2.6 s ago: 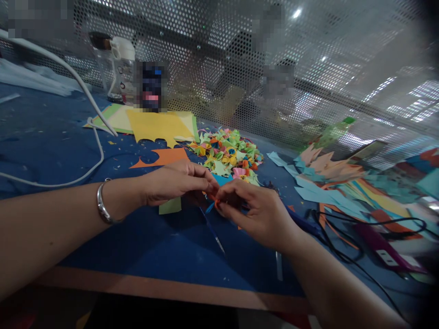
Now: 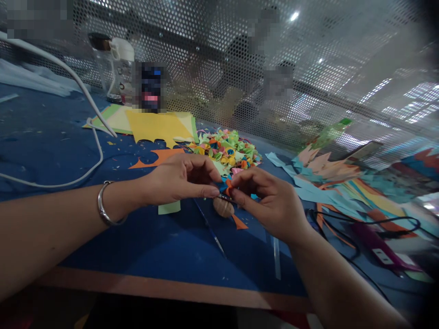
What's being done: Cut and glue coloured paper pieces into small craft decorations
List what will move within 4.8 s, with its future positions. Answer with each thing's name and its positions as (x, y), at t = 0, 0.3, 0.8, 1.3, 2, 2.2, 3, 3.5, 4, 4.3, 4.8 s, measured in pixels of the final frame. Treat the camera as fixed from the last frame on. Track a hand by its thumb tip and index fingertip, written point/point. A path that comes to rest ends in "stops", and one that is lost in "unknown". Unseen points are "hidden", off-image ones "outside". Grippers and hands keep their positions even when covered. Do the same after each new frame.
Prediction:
small orange paper flower: (228, 186) (229, 187) (228, 187) (225, 189) (222, 190) (222, 187) (219, 181) (221, 182) (217, 180) (216, 183) (217, 178)
dark blue glue gun: (302, 219) (302, 219) (302, 219) (302, 219) (302, 219) (302, 219) (302, 219) (302, 219) (302, 219) (295, 216) (287, 212)
left hand: (220, 196)/(217, 184) (218, 193)/(216, 183) (219, 193)/(217, 183) (219, 196)/(217, 184) (215, 193)/(214, 192) (217, 190)/(214, 190) (214, 186)/(214, 192) (214, 185)/(213, 192) (211, 183)/(212, 190) (208, 183)/(207, 185) (212, 180)/(208, 180)
right hand: (234, 192)/(232, 190) (233, 192)/(232, 190) (231, 192)/(230, 190) (228, 193)/(227, 192) (227, 194)/(223, 194) (228, 192)/(223, 193) (228, 189)/(217, 190) (229, 188)/(218, 187) (226, 186)/(218, 187) (240, 185)/(232, 174) (290, 220)/(282, 205)

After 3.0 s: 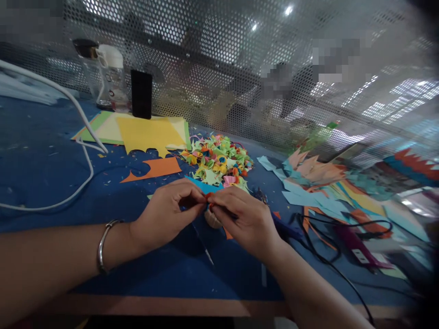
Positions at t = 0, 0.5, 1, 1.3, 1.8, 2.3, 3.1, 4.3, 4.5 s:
dark blue glue gun: (284, 228) (284, 228) (284, 228) (279, 224) (275, 220) (286, 216) (266, 232) stops
left hand: (203, 203)/(204, 209) (203, 202)/(203, 209) (201, 199)/(202, 206) (199, 198)/(198, 200) (203, 196)/(199, 195) (200, 202)/(199, 204) (203, 206)/(203, 210) stops
right hand: (216, 206)/(206, 207) (218, 204)/(207, 205) (215, 202)/(207, 204) (229, 200)/(221, 189) (277, 227)/(271, 212) (281, 225)/(284, 218) (256, 241)/(250, 236) (255, 243)/(254, 245) (255, 241)/(253, 243)

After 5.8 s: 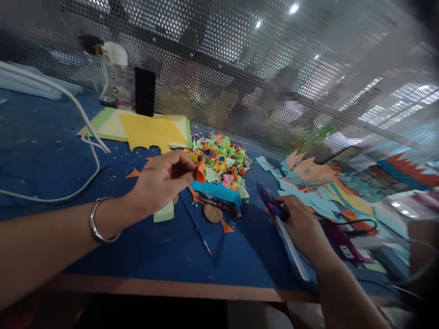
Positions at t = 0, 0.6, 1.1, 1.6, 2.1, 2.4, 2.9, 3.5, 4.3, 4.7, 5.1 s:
small orange paper flower: (200, 173) (196, 176) (194, 178) (196, 178) (195, 178) (196, 182) (200, 187) stops
dark blue glue gun: (274, 206) (273, 213) (273, 221) stops
left hand: (197, 175)/(193, 173) (190, 179)/(190, 178) (188, 181)/(190, 179) (189, 180)/(190, 179) (189, 180)/(190, 179) (191, 184)/(190, 182) (193, 190)/(194, 191) (193, 192)/(194, 194) stops
right hand: (271, 211)/(272, 204) (239, 207)/(231, 204) (203, 207)/(203, 210) (202, 204)/(195, 206) (203, 202)/(199, 207) (215, 192)/(215, 193) (211, 191)/(213, 192) (209, 191)/(210, 191) stops

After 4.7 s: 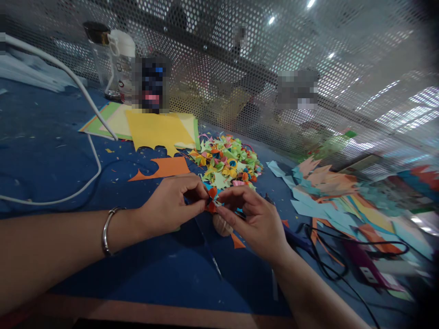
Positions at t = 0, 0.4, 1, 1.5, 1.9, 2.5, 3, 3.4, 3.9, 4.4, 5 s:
small orange paper flower: (212, 199) (213, 201) (212, 202) (209, 192) (228, 161) hidden hidden hidden hidden hidden hidden
blue paper strip: (221, 193) (221, 193) (221, 193) (221, 193) (221, 193) (221, 193) (227, 200) (235, 170) (214, 152) (217, 156) (221, 161)
small brown round template: hidden hidden hidden hidden (181, 206) (181, 206) (181, 206) (181, 206) (181, 210) (191, 209) (209, 187)
light green paper rectangle: (169, 223) (169, 223) (169, 223) (169, 223) (169, 223) (169, 223) (169, 223) (169, 223) (169, 223) (167, 233) (167, 237)
left hand: (201, 201)/(204, 205) (202, 202)/(204, 207) (200, 202)/(205, 207) (199, 193)/(201, 194) (221, 160)/(222, 162) (213, 184)/(210, 180) (208, 190)/(208, 186) (209, 171)/(198, 167) (203, 166)/(198, 156) unknown
right hand: (217, 207)/(220, 201) (220, 204)/(220, 204) (219, 204)/(219, 204) (244, 190)/(242, 190) (262, 182)/(261, 184) (241, 190)/(240, 193) (232, 201)/(232, 204) (214, 220)/(212, 218) (182, 217)/(180, 208) (188, 218)/(187, 209) (216, 191)/(214, 188)

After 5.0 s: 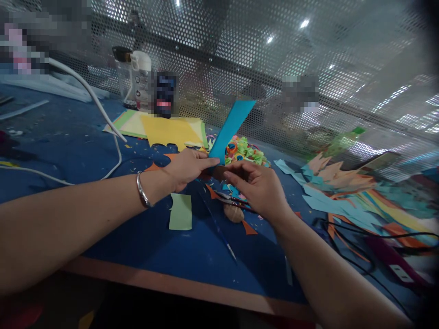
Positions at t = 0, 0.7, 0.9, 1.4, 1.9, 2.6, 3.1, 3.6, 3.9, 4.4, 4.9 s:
blue paper strip: (230, 131) (225, 133) (227, 134) (231, 135) (216, 130) (208, 119) (207, 124) (211, 126) (207, 132) (208, 130) (223, 120)
small brown round template: (219, 172) (225, 172) (226, 173) (228, 175) (215, 157) (213, 153) (215, 154) (228, 164) (230, 160) (221, 161) (224, 161)
dark scissors: (233, 202) (233, 202) (233, 202) (233, 202) (233, 202) (232, 200) (240, 174) (239, 180) (236, 182) (237, 163) (236, 163)
left hand: (224, 161)/(216, 170) (228, 161)/(227, 174) (229, 162)/(229, 176) (236, 171)/(230, 177) (218, 159)/(217, 160) (215, 155)/(212, 157) (219, 155)/(216, 156) (230, 164)/(226, 165) (234, 162)/(229, 161) (226, 160)/(213, 163) (225, 162)/(224, 164)
right hand: (225, 174)/(223, 173) (229, 171)/(230, 171) (230, 169)/(232, 170) (230, 171)/(235, 166) (236, 169)/(240, 167) (240, 201)/(243, 204) (244, 177)/(248, 177) (239, 175)/(241, 172) (235, 172)/(235, 170) (244, 152)/(244, 168) (240, 156)/(244, 176)

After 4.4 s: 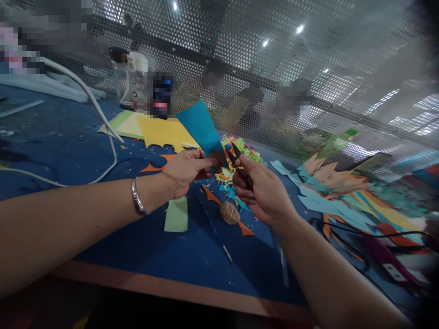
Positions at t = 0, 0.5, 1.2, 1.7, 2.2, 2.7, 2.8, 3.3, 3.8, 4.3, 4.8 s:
blue paper strip: (204, 132) (219, 121) (224, 119) (242, 120) (255, 126) (256, 127) (256, 127) (258, 130) (259, 142) (263, 150) (263, 154)
left hand: (222, 162)/(209, 164) (221, 164)/(220, 165) (225, 164)/(221, 166) (219, 163)/(216, 165) (218, 162)/(214, 163) (219, 162)/(216, 162) (218, 163)/(215, 163) (221, 164)/(218, 164) (221, 165)/(220, 163) stops
right hand: (239, 153)/(239, 170) (236, 158)/(239, 177) (234, 158)/(235, 175) (233, 159)/(235, 176) stops

